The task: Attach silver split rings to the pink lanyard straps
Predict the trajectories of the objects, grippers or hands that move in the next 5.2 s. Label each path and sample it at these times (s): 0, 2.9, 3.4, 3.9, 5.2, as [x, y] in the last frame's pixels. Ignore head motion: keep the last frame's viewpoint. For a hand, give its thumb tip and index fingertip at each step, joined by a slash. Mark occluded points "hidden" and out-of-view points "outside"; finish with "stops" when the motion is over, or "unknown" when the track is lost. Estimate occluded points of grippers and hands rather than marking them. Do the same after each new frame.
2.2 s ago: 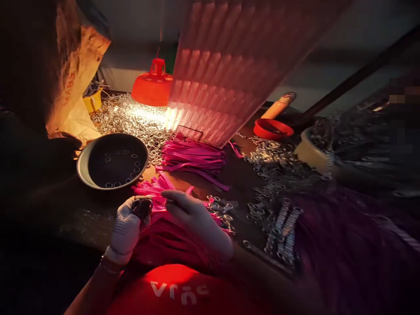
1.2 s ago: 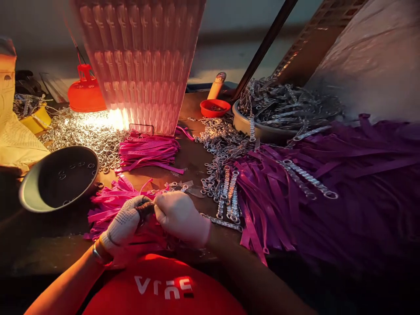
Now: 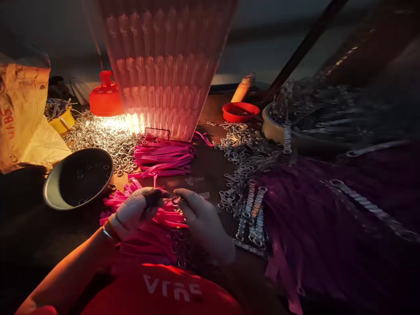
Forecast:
pink lanyard strap: [157, 194] [164, 217] hidden hidden hidden
silver metal clasp with ring: [175, 199] [187, 226] hidden hidden hidden
right hand: [180, 200]/[173, 193] [178, 231]/[184, 225] [179, 226]/[187, 222] [210, 190]/[215, 190] [179, 211]/[178, 211]

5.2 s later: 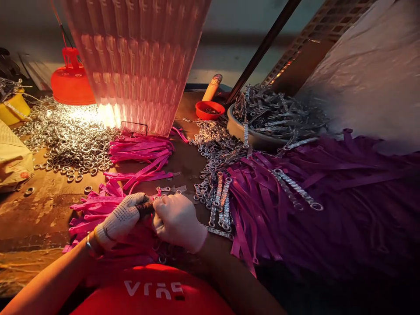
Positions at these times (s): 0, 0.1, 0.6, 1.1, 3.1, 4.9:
pink lanyard strap: [150, 202] [154, 203] [155, 178] hidden hidden hidden
left hand: [149, 208]/[147, 213] [150, 205]/[149, 209] [160, 174]/[157, 178] [168, 147]/[170, 144] [107, 191]/[114, 185] outside
right hand: [158, 210]/[157, 210] [160, 207]/[158, 205] [161, 179]/[162, 181] [181, 168]/[177, 164] [193, 176]/[194, 176] [128, 238]/[123, 238]

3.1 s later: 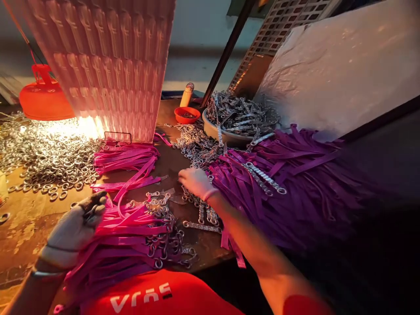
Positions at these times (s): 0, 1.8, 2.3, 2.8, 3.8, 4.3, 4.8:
pink lanyard strap: hidden hidden hidden hidden hidden [150, 180] [143, 192]
left hand: [96, 206]/[102, 199] outside unknown
right hand: [180, 179]/[181, 179] [122, 253]/[116, 254] unknown

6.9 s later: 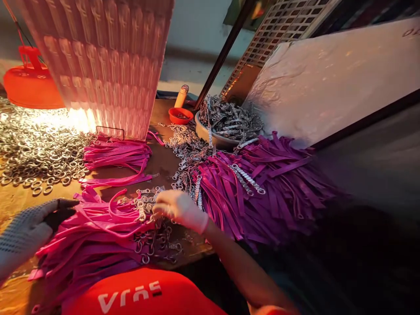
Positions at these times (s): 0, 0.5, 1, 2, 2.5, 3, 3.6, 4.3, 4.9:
pink lanyard strap: hidden hidden hidden hidden hidden hidden hidden [139, 152] [135, 185]
silver metal clasp with ring: hidden [171, 180] [110, 226] [121, 217] [122, 218] [127, 237] [138, 209] [158, 181] [139, 193]
left hand: [70, 220]/[75, 206] [114, 213]/[121, 207] [110, 228]/[115, 218] [118, 221]/[122, 216] [116, 230]/[125, 216] [109, 203]/[103, 207] [132, 219]/[133, 216] [146, 161]/[147, 161] [137, 188]/[133, 196]
right hand: [152, 206]/[158, 206] [173, 179]/[171, 179] [113, 230]/[105, 214] [122, 221]/[125, 228] [125, 214]/[131, 227] [125, 246]/[136, 262] [142, 210]/[145, 213] [160, 180]/[155, 183] [144, 190]/[137, 184]

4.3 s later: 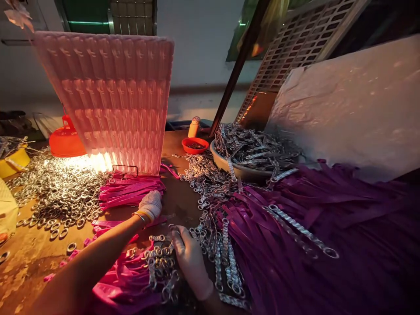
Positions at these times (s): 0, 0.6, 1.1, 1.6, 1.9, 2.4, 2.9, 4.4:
pink lanyard strap: [152, 191] [144, 238] [129, 249] [124, 257] [125, 253] hidden hidden hidden
silver metal clasp with ring: [172, 228] [148, 248] [133, 268] [132, 276] [132, 285] hidden hidden hidden
silver metal clasp with ring: hidden hidden hidden hidden hidden [176, 235] [156, 250] hidden
left hand: [161, 200]/[161, 201] [145, 243]/[141, 253] [136, 286]/[134, 295] [127, 287]/[130, 295] [119, 290]/[126, 294] [113, 254]/[120, 248] [119, 278]/[125, 256] [158, 225]/[156, 226]
right hand: [175, 229]/[170, 231] [155, 244]/[147, 235] [139, 268]/[135, 265] [138, 285]/[141, 275] [126, 295]/[138, 280] [180, 240]/[178, 232] [166, 258]/[154, 247] unknown

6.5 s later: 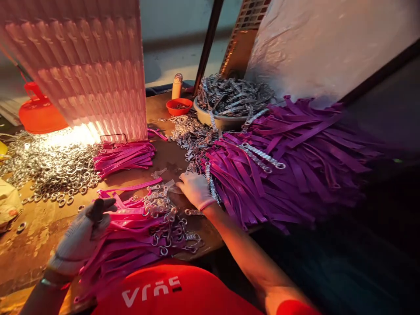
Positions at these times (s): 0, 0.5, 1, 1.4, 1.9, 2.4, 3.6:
pink lanyard strap: [135, 186] [135, 186] [135, 186] [135, 186] [135, 186] [140, 187] [135, 221]
silver metal clasp with ring: [178, 181] [172, 185] [135, 213] [141, 214] [143, 210] [167, 186] [141, 219]
left hand: [107, 208]/[114, 203] [122, 212]/[126, 213] [132, 226]/[135, 207] [134, 220]/[129, 198] [144, 212]/[145, 204] [166, 184]/[164, 180] [139, 226]/[137, 235]
right hand: [179, 183]/[183, 182] [183, 184]/[178, 180] [140, 218]/[132, 205] [146, 214]/[134, 201] [144, 217]/[149, 221] [170, 188]/[165, 191] [142, 228]/[143, 216]

